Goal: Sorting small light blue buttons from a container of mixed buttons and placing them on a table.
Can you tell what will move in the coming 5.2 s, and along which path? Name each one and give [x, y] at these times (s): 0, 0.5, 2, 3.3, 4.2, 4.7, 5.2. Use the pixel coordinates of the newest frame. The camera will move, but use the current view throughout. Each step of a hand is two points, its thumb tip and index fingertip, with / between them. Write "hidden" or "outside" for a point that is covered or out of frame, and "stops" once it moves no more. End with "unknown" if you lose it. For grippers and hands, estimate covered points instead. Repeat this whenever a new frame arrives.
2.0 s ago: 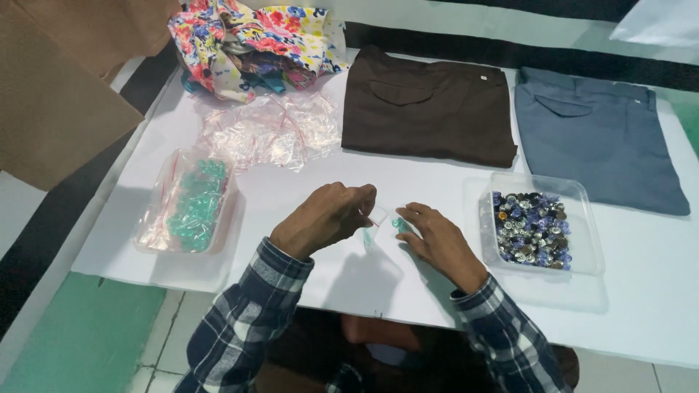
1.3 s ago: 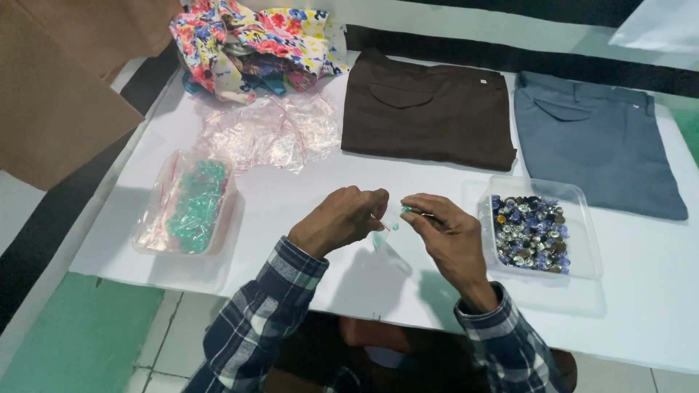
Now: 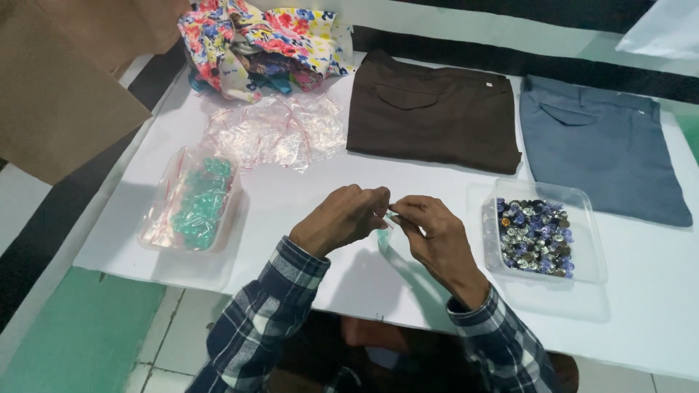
small clear zip bag: [384, 229] [402, 230] hidden hidden hidden hidden hidden
small green buttons: [383, 237] [403, 244] hidden hidden hidden hidden hidden
left hand: [379, 223]/[384, 213] [396, 238]/[398, 189] [167, 166]/[168, 162] [391, 187]/[393, 174] [518, 228]/[518, 220] [517, 232]/[514, 229] [531, 230]/[534, 225]
right hand: [398, 217]/[393, 208] [412, 230]/[411, 221] [210, 177]/[220, 146] [458, 221]/[460, 207] [550, 237]/[544, 235] [549, 234]/[536, 225] [562, 220]/[554, 204]

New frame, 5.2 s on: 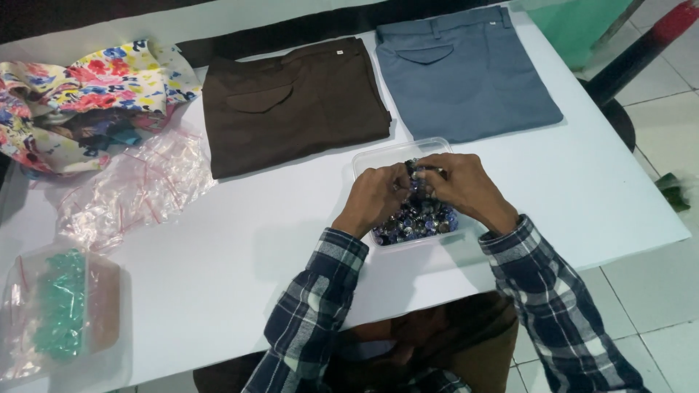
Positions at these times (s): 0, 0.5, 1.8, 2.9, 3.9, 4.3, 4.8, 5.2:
left hand: [404, 193]/[406, 186] [390, 210]/[393, 203] [380, 174]/[391, 168] [376, 177]/[390, 167] [386, 180]/[391, 179] [389, 180]/[396, 177] [395, 183]/[405, 180] [394, 183]/[401, 178]
right hand: [426, 173]/[416, 159] [425, 214]/[419, 207] [404, 205]/[395, 199] [393, 214]/[398, 215] [420, 196]/[415, 192] [417, 191]/[405, 183] [421, 177]/[407, 170] [426, 190]/[421, 182]

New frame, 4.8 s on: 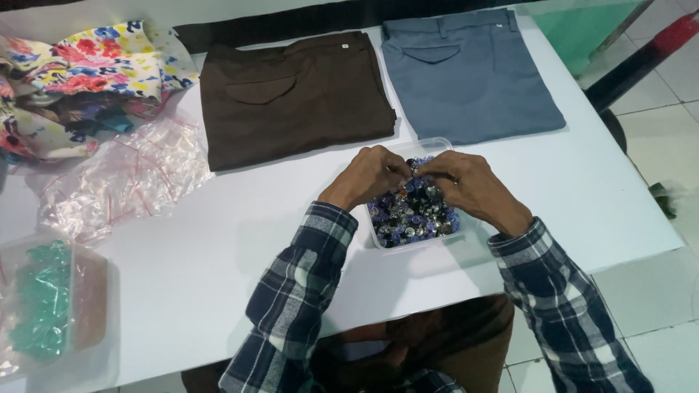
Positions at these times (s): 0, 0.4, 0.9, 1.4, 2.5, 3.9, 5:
bunch of light blue buttons: hidden hidden [415, 171] [413, 171] [422, 176] hidden [418, 192]
left hand: [402, 182]/[412, 180] [399, 183]/[406, 178] [410, 181]/[420, 160] [408, 179]/[412, 162] [426, 170]/[422, 169] [412, 178]/[424, 168] [409, 191]/[416, 184]
right hand: [428, 177]/[414, 170] [430, 190]/[425, 183] [420, 173]/[413, 165] [420, 172]/[415, 162] [434, 173]/[421, 166] [434, 202]/[421, 193] [424, 188]/[412, 174]

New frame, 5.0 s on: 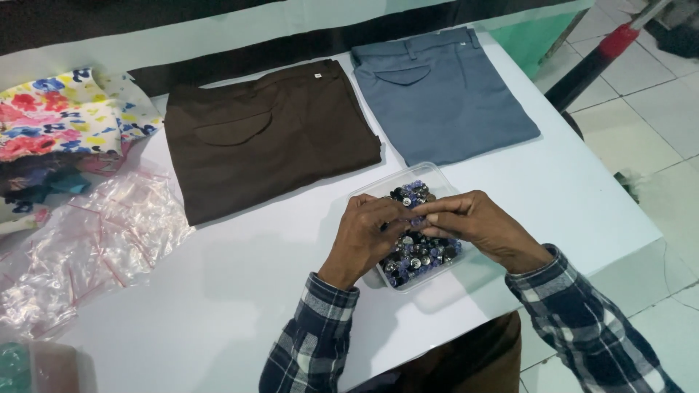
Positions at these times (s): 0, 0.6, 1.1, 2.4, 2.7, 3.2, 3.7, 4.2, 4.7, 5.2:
bunch of light blue buttons: [416, 222] [412, 216] [333, 255] [296, 263] [292, 261] [298, 260] stops
left hand: [411, 226]/[417, 218] [410, 223]/[416, 212] [326, 269]/[326, 266] [288, 281]/[285, 256] [295, 283]/[286, 254] [384, 237]/[392, 240] [383, 219]/[390, 220] [376, 215]/[380, 212] [412, 214]/[413, 201] [377, 211]/[390, 207]
right hand: [426, 222]/[411, 206] [416, 224]/[411, 205] [330, 270]/[324, 259] [305, 272]/[293, 257] [307, 289]/[293, 272] [407, 230]/[395, 222] [432, 214]/[415, 211] [419, 217]/[414, 207] [415, 217]/[408, 206] [410, 223]/[406, 215]

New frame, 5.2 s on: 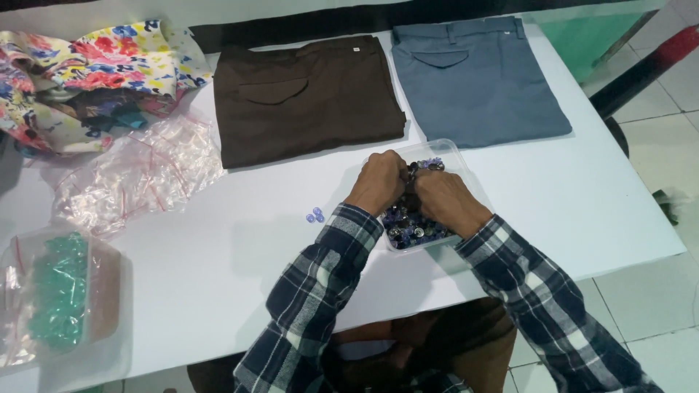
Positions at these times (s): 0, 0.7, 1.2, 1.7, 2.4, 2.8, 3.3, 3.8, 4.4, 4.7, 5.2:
bunch of light blue buttons: hidden [426, 173] [432, 171] [379, 178] [310, 231] [309, 231] [311, 228] stops
left hand: [394, 179]/[407, 177] [421, 180]/[429, 167] [427, 179]/[427, 173] [385, 191]/[388, 182] [307, 235]/[311, 227] [299, 238]/[300, 228] [322, 225]/[321, 216] [392, 191]/[396, 190] [414, 180]/[423, 168] [411, 179]/[419, 168] [413, 171]/[416, 164]
right hand: [425, 198]/[423, 190] [428, 179]/[417, 175] [433, 168]/[421, 164] [388, 185]/[379, 174] [315, 235]/[312, 220] [323, 240]/[323, 222] [353, 246]/[350, 236] [427, 193]/[425, 185] [425, 187]/[414, 177] [418, 188]/[410, 171] [442, 181]/[426, 177]

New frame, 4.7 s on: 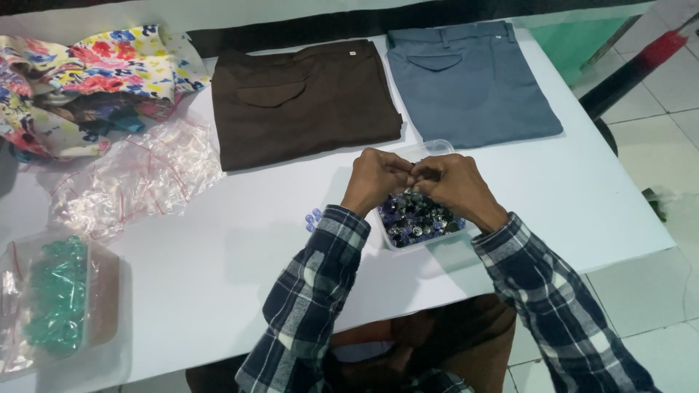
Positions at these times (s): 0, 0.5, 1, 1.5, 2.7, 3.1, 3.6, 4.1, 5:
left hand: [410, 180]/[417, 170] [412, 173]/[414, 166] [410, 172]/[414, 170] [410, 176]/[413, 168] [415, 183]/[416, 167] [424, 184]/[423, 167] [423, 183]/[425, 166] [424, 183]/[425, 163] [415, 183]/[418, 167]
right hand: [417, 189]/[408, 173] [441, 182]/[424, 179] [427, 189]/[416, 185] [443, 186]/[443, 185] [429, 179]/[428, 167] [436, 177]/[431, 164] [432, 180]/[425, 169] [429, 179]/[426, 170] [420, 180]/[414, 171]

